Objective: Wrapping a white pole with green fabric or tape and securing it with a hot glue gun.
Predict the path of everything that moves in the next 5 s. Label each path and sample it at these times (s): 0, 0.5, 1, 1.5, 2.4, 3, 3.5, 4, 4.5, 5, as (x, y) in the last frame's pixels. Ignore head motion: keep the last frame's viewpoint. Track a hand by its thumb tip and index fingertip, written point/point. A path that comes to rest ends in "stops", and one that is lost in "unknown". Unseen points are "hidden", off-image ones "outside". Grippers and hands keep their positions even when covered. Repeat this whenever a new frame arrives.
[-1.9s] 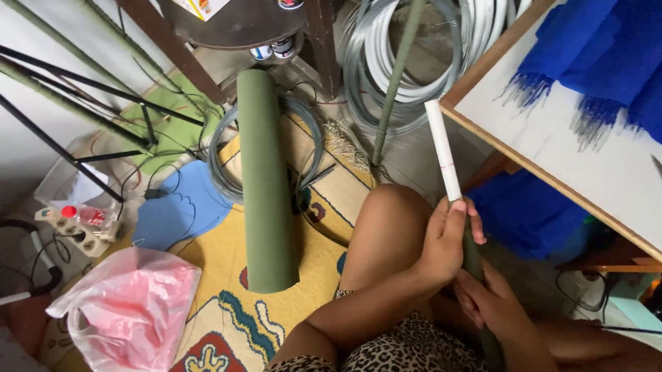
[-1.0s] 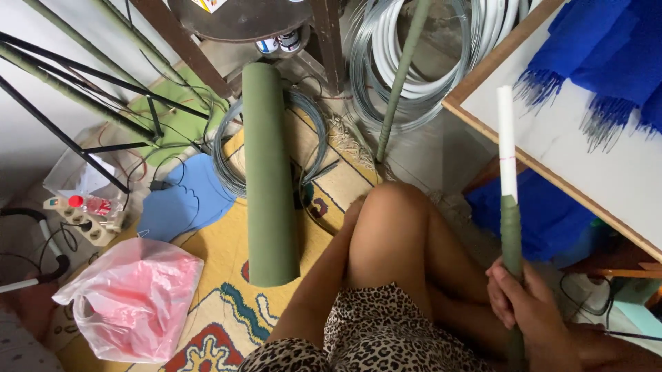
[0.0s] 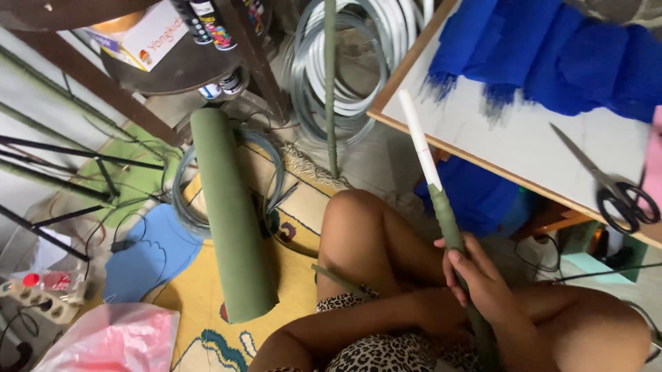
white pole wrapped in green: (449, 227) (455, 228) (492, 220) (485, 251) (563, 181) (336, 121) (369, 133) (391, 138) (393, 143) (405, 144)
thin green strip: (336, 279) (380, 304) (337, 353) stops
left hand: (465, 311)/(472, 309) (409, 290)/(417, 279) (425, 303)/(442, 301) (432, 260)/(450, 239) (480, 276)/(484, 231) (353, 166)/(363, 143) (358, 140)/(363, 114) (410, 199)/(419, 177) (410, 197)/(425, 191) (418, 197)/(430, 177)
right hand: (453, 255)/(436, 246) (459, 263)/(464, 236) (509, 257)/(516, 214) (522, 277)/(514, 248) (513, 271)/(493, 228) (404, 276)/(404, 242) (425, 235)/(405, 237) (439, 236)/(415, 247) (436, 242)/(412, 250) (444, 244)/(417, 255)

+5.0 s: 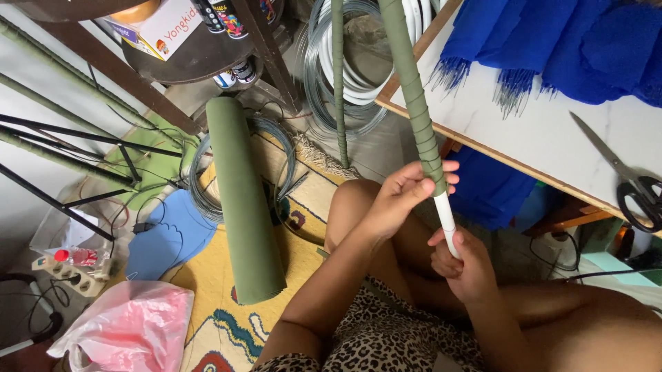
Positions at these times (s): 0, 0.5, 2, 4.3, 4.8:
white pole wrapped in green: (421, 126) (414, 130) (424, 130) (360, 155) (352, 155)
orange hot glue gun: outside outside outside hidden (397, 194)
left hand: (431, 182)/(446, 162) (418, 165)/(437, 159) (426, 180)/(450, 176) (368, 189)/(386, 180) (363, 195)/(379, 184)
right hand: (459, 233)/(429, 244) (452, 234)/(424, 245) (447, 239)/(427, 257) unknown

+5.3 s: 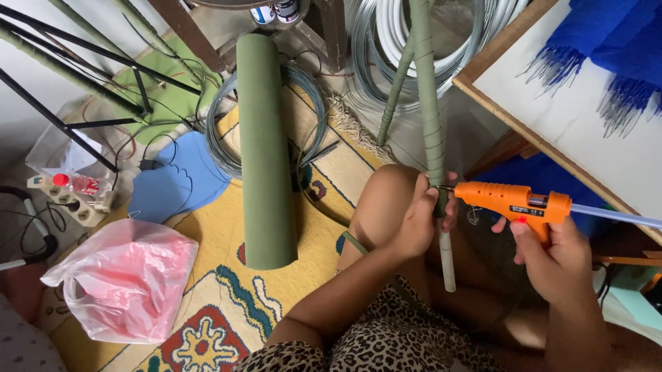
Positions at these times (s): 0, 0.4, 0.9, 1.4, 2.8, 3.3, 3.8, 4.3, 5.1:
orange hot glue gun: (517, 203) (514, 202) (512, 203) (513, 202) (514, 203) (538, 204) (610, 202) (621, 210) (622, 212)
left hand: (433, 189)/(451, 176) (431, 189)/(448, 175) (430, 192)/(447, 173) (428, 190)/(444, 172) (431, 193)/(441, 173) (429, 193)/(440, 173) (429, 188)/(441, 172) (425, 187)/(439, 170) (424, 187)/(436, 168)
right hand: (518, 229)/(523, 204) (516, 226)/(520, 202) (514, 228)/(517, 204) (514, 225)/(518, 201) (518, 226)/(519, 206) (541, 227)/(544, 202) (616, 224)/(616, 203) (632, 233)/(615, 209) (629, 239)/(618, 214)

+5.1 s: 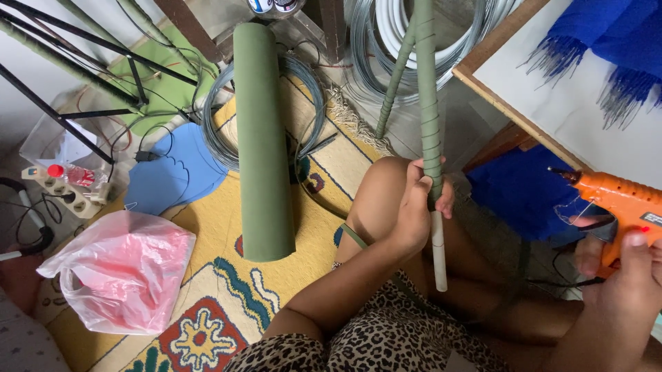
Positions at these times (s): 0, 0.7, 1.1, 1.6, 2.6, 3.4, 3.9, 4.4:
white pole wrapped in green: (430, 137) (429, 137) (430, 137) (431, 135) (427, 135) (438, 143) (456, 144) (465, 141)
orange hot glue gun: (628, 207) (627, 210) (627, 211) (627, 211) (616, 212) (625, 212) (585, 209) (553, 247)
left hand: (427, 179)/(440, 160) (427, 178)/(441, 161) (427, 180)/(441, 160) (431, 174)/(442, 157) (438, 172)/(441, 155) (457, 184)/(456, 191) (477, 174)/(482, 188) (486, 165)/(501, 180)
right hand: (634, 233)/(623, 209) (633, 232)/(626, 211) (631, 233)/(623, 209) (633, 230)/(625, 209) (622, 233)/(621, 211) (632, 230)/(616, 204) (563, 236)/(581, 222) (505, 271)/(531, 256)

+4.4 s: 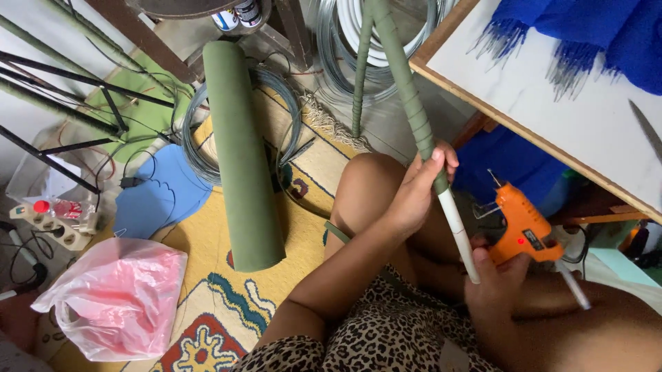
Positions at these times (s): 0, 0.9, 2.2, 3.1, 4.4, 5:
white pole wrapped in green: (422, 132) (434, 132) (407, 141) stops
orange hot glue gun: (522, 224) (541, 225) (522, 223) (516, 219) (516, 221) (509, 237)
left hand: (437, 153)/(455, 165) (438, 172)/(463, 175) (415, 180)/(428, 168) (414, 183)/(428, 169) (411, 181)/(425, 168) (416, 186)/(420, 168)
right hand: (480, 253)/(504, 235) (488, 254)/(519, 238) (515, 240)/(516, 230) (511, 237)/(514, 220) (513, 241)/(515, 222) (502, 248)/(516, 239)

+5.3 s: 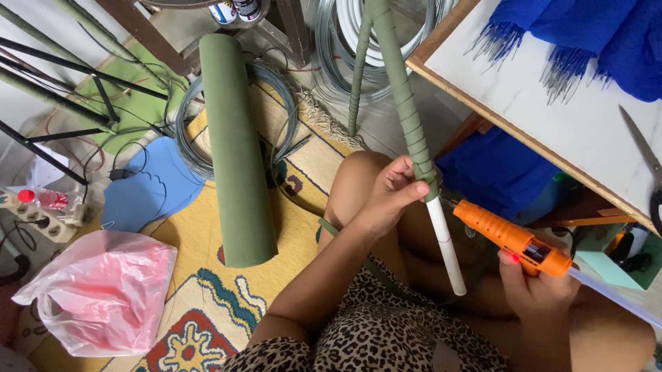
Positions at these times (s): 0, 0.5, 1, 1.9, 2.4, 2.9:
orange hot glue gun: (513, 239) (516, 243) (515, 245) (529, 242) (528, 244) (554, 250)
right hand: (506, 250)/(521, 241) (509, 254)/(522, 251) (508, 256)/(523, 252) (521, 256)/(531, 247) (520, 258)/(530, 248) (541, 261)/(556, 244)

